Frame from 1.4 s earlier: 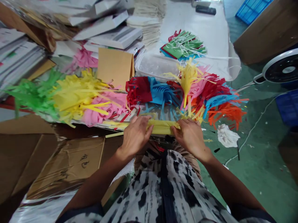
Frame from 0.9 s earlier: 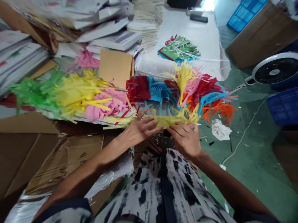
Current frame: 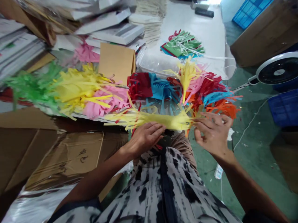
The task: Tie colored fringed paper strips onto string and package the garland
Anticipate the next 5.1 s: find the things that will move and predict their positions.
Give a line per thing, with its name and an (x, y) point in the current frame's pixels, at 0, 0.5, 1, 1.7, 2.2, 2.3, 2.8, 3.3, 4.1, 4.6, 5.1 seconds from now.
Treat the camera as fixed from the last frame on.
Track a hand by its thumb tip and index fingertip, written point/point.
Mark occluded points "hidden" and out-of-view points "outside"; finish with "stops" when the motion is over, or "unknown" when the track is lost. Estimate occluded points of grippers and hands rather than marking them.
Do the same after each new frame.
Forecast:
yellow fringed paper strip: (161, 121) (161, 125) (160, 126) (161, 129) (160, 127) (160, 127) (159, 127) (154, 126) (164, 126) stops
left hand: (162, 135)/(166, 129) (156, 137)/(162, 133) (154, 134)/(157, 134) (153, 137)/(159, 135) (149, 127)/(146, 128) (149, 126)/(146, 127) (152, 128)/(156, 122) (126, 127)/(132, 128) (161, 129)/(160, 129) (150, 124)/(146, 125) (153, 124)/(159, 125)
right hand: (197, 126)/(192, 127) (169, 133)/(168, 131) (167, 135)/(166, 132) (167, 137)/(163, 135) (173, 126)/(175, 129) (173, 126)/(175, 128) (170, 128)/(166, 126) (181, 132)/(174, 132) (170, 127)/(169, 129) (173, 124)/(174, 127) (167, 131)/(164, 132)

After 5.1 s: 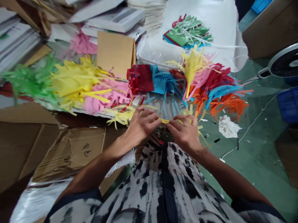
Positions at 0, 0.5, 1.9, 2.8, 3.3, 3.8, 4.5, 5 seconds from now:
yellow fringed paper strip: (164, 121) (164, 120) (164, 120) (162, 121) (162, 121) (167, 122) (161, 123) (163, 133)
left hand: (154, 120)/(161, 121) (158, 123)/(162, 123) (160, 117)/(154, 116) (155, 121)/(149, 122) (154, 118)/(149, 120) (151, 121)/(165, 124) (145, 128)/(155, 126) (153, 135)/(161, 133)
right hand: (170, 127)/(166, 128) (172, 125)/(169, 124) (171, 117)/(177, 120) (172, 118)/(177, 121) (173, 119)/(177, 121) (174, 119)/(175, 120) (171, 126)/(168, 121) (168, 130)/(164, 129)

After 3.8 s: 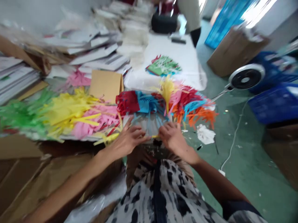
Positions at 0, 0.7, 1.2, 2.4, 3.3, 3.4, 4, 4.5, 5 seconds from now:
yellow fringed paper strip: (155, 137) (149, 139) (150, 148) (161, 180) (163, 197) (166, 202) (166, 216) (138, 176) (130, 164)
left hand: (139, 138)/(152, 139) (133, 146)/(143, 142) (141, 151)/(147, 148) (167, 184)/(164, 184) (173, 191)/(170, 193) (174, 197)/(171, 197) (171, 205)/(171, 198) (144, 164)/(146, 167) (131, 157)/(134, 162)
right hand: (160, 133)/(162, 134) (159, 141)/(155, 136) (154, 144)/(151, 144) (162, 176)/(156, 174) (170, 187)/(168, 188) (172, 193)/(169, 193) (171, 204)/(167, 203) (148, 80)/(148, 82) (145, 83)/(147, 82)

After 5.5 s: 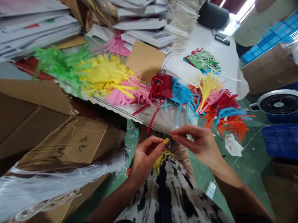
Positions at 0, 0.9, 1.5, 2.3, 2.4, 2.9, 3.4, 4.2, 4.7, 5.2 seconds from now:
yellow fringed paper strip: (162, 154) (166, 160) (165, 161) (168, 160) (168, 159) (168, 159) (175, 156) (182, 145) (208, 85) (203, 87)
left hand: (164, 145)/(164, 145) (177, 158)/(178, 158) (178, 158)/(178, 158) (178, 158)/(179, 158) (179, 157)/(178, 155) (179, 156)/(179, 157) (180, 156)/(181, 157) (182, 149)/(177, 156) (147, 135)/(149, 142) (58, 66)/(48, 66)
right hand: (172, 137)/(171, 134) (176, 156)/(181, 157) (176, 157)/(180, 157) (181, 156)/(180, 157) (181, 155)/(180, 156) (180, 154)/(179, 155) (185, 154)/(183, 149) (199, 132)/(192, 133) (208, 106)/(204, 97) (203, 127)/(202, 114)

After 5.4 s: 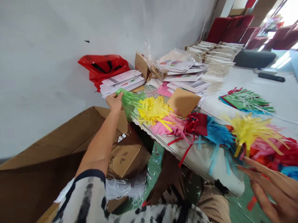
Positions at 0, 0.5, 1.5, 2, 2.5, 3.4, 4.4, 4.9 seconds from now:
green fringed paper strip: hidden (166, 89) (180, 118) (183, 120) (182, 123) (175, 120) (194, 127) (236, 146)
bunch of green fringed paper: (130, 100) (159, 96) (170, 120) (174, 114) (172, 115) (164, 116) (163, 106) (164, 109)
left hand: (122, 94)/(121, 99) (163, 92)/(154, 98) (177, 109)/(177, 110) (175, 117)/(175, 115) (176, 120)/(175, 120) (173, 140)/(175, 139) (151, 102)/(151, 103) (160, 100)/(154, 101)
right hand: (250, 186)/(245, 169) (203, 141)/(196, 137) (193, 124)/(188, 122) outside (282, 208)/(283, 205) (182, 126)/(184, 131) (213, 142)/(212, 145) unknown

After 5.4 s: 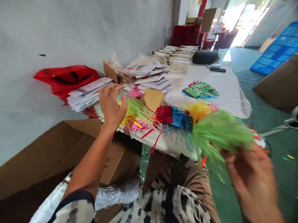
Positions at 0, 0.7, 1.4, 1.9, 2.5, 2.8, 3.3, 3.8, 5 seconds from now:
green fringed paper strip: (219, 133) (192, 141) (188, 140) (183, 139) (187, 115) (173, 140) (178, 149) (175, 144) (176, 145)
left hand: (128, 96)/(126, 90) (189, 146)/(190, 149) unknown
right hand: (236, 143)/(229, 137) (195, 149)/(195, 145) (221, 128)/(230, 123) (187, 139)/(185, 131) (206, 122)/(206, 124) (191, 148)/(185, 150) (190, 164)/(180, 152) (182, 147)/(184, 152) (183, 145)/(185, 150)

